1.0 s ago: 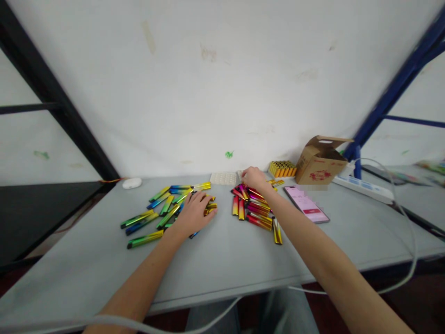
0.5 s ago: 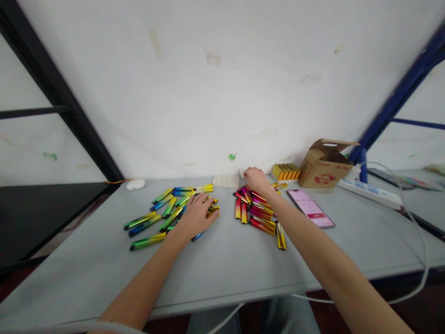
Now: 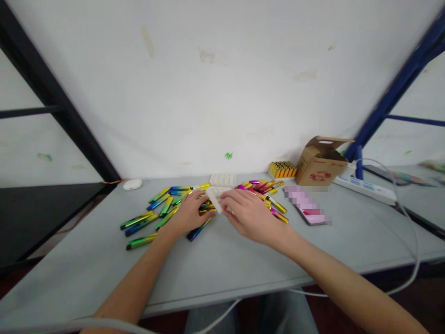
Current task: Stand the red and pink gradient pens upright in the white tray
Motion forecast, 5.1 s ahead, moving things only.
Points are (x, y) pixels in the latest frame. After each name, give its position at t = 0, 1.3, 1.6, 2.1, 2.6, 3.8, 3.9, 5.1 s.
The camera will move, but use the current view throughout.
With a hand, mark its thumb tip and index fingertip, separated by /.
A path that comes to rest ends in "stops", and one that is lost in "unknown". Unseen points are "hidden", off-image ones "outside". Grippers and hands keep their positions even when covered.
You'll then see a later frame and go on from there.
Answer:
white slotted tray: (216, 198) (210, 193) (211, 187) (213, 185) (221, 193) (224, 198) (224, 199) (222, 195)
red-gold gradient pen: (234, 207) (234, 207) (234, 207) (227, 209) (246, 180) (244, 187) (244, 187) (249, 189)
left hand: (212, 211)/(212, 200) (205, 202)/(201, 191) (206, 198)/(204, 186) (205, 194)/(206, 183) (210, 202)/(211, 190) (213, 206)/(214, 196) (213, 206)/(214, 196) (211, 203)/(213, 194)
right hand: (225, 211)/(220, 210) (236, 192)/(236, 192) (235, 195)/(236, 198) (224, 210)/(228, 207) (243, 174)/(243, 177) (242, 179)/(240, 183) (242, 180)/(240, 184) (249, 174)/(250, 191)

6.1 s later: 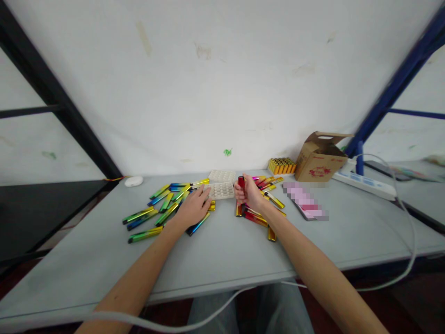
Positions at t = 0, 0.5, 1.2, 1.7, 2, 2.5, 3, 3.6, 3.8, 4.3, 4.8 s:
red-gold gradient pen: (241, 186) (240, 186) (238, 186) (241, 176) (233, 178) (230, 178) stops
red-gold gradient pen: (238, 209) (238, 209) (238, 209) (238, 209) (238, 209) (238, 209) (238, 209) (234, 208) (230, 204) (242, 176) (244, 180)
right hand: (240, 175)/(241, 188) (238, 179)/(240, 188) (238, 174)/(233, 183) (238, 177)/(236, 176) (233, 180)/(230, 180) (231, 180)/(229, 180) (236, 182)/(236, 181) (232, 207)/(237, 204) (229, 207)/(232, 205) (240, 173)/(239, 176) (243, 174)/(240, 176)

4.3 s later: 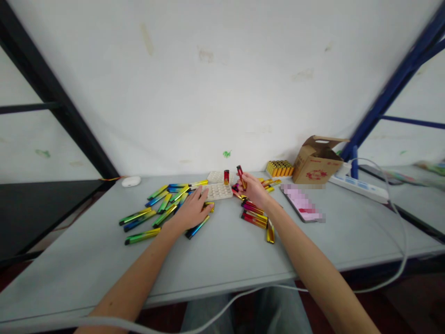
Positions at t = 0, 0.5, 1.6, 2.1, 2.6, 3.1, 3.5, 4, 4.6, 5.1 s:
red-gold gradient pen: (242, 178) (244, 182) (245, 185) (243, 186) (242, 185) (240, 185) (238, 188) (238, 183) (230, 184) (227, 181)
right hand: (240, 175)/(239, 178) (243, 176)/(240, 178) (242, 174)/(245, 187) (240, 176)/(244, 189) (243, 175)/(237, 185) (237, 181)/(230, 181) (234, 181)/(226, 183) (234, 181)/(233, 177) (227, 186)/(227, 180) (227, 182)/(226, 176)

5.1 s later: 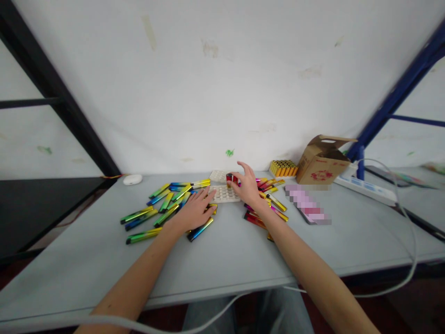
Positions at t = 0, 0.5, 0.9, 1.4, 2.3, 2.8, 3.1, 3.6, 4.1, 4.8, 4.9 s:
red-gold gradient pen: hidden hidden hidden (254, 182) (253, 178) (256, 176) (254, 176) (237, 184) (218, 192) (207, 190) (208, 191)
right hand: (230, 181)/(229, 175) (237, 178)/(236, 166) (253, 178)/(248, 180) (249, 184)/(250, 186) (253, 171)/(249, 172) (256, 170)/(251, 174) (254, 172)/(250, 173) (236, 186)/(233, 179) (232, 182)/(227, 185) (251, 171)/(247, 176) (244, 179)/(244, 177)

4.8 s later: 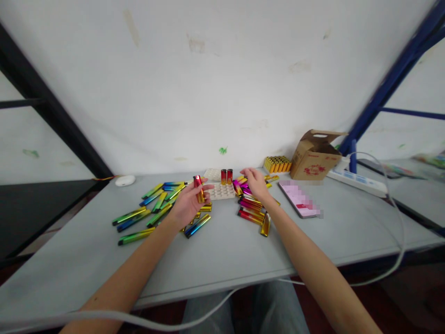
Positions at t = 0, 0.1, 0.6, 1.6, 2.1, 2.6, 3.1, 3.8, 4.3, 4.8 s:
red-gold gradient pen: (199, 188) (200, 189) (196, 192) (198, 196) (198, 195) (196, 194) (199, 197) (201, 191) (210, 192) (215, 193)
left hand: (202, 186)/(207, 181) (199, 184)/(207, 185) (194, 178)/(200, 198) (199, 186)/(200, 200) (197, 178)/(200, 201) (196, 183)/(199, 201) (199, 188)/(201, 202) (202, 183)/(206, 187) (216, 191)/(215, 186) (223, 198)/(223, 194)
right hand: (243, 169)/(240, 174) (237, 177)/(237, 175) (228, 200)/(233, 181) (228, 199)/(232, 181) (228, 199)/(232, 182) (228, 198)/(232, 181) (228, 198)/(232, 181) (231, 188)/(239, 174) (224, 185)/(218, 178) (215, 189)/(215, 181)

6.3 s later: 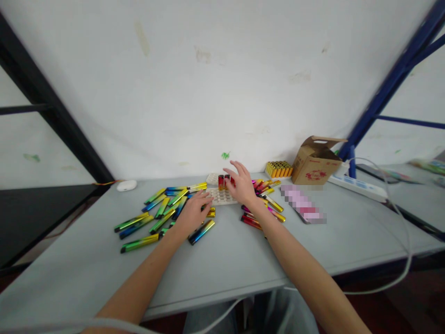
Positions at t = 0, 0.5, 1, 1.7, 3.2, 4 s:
red-gold gradient pen: hidden hidden (254, 187) (253, 187) (250, 185) (243, 187)
right hand: (228, 179)/(223, 173) (257, 180)/(252, 176) (254, 191)/(249, 188) (252, 192)/(246, 190) (252, 169)/(253, 190) (241, 176)/(244, 190)

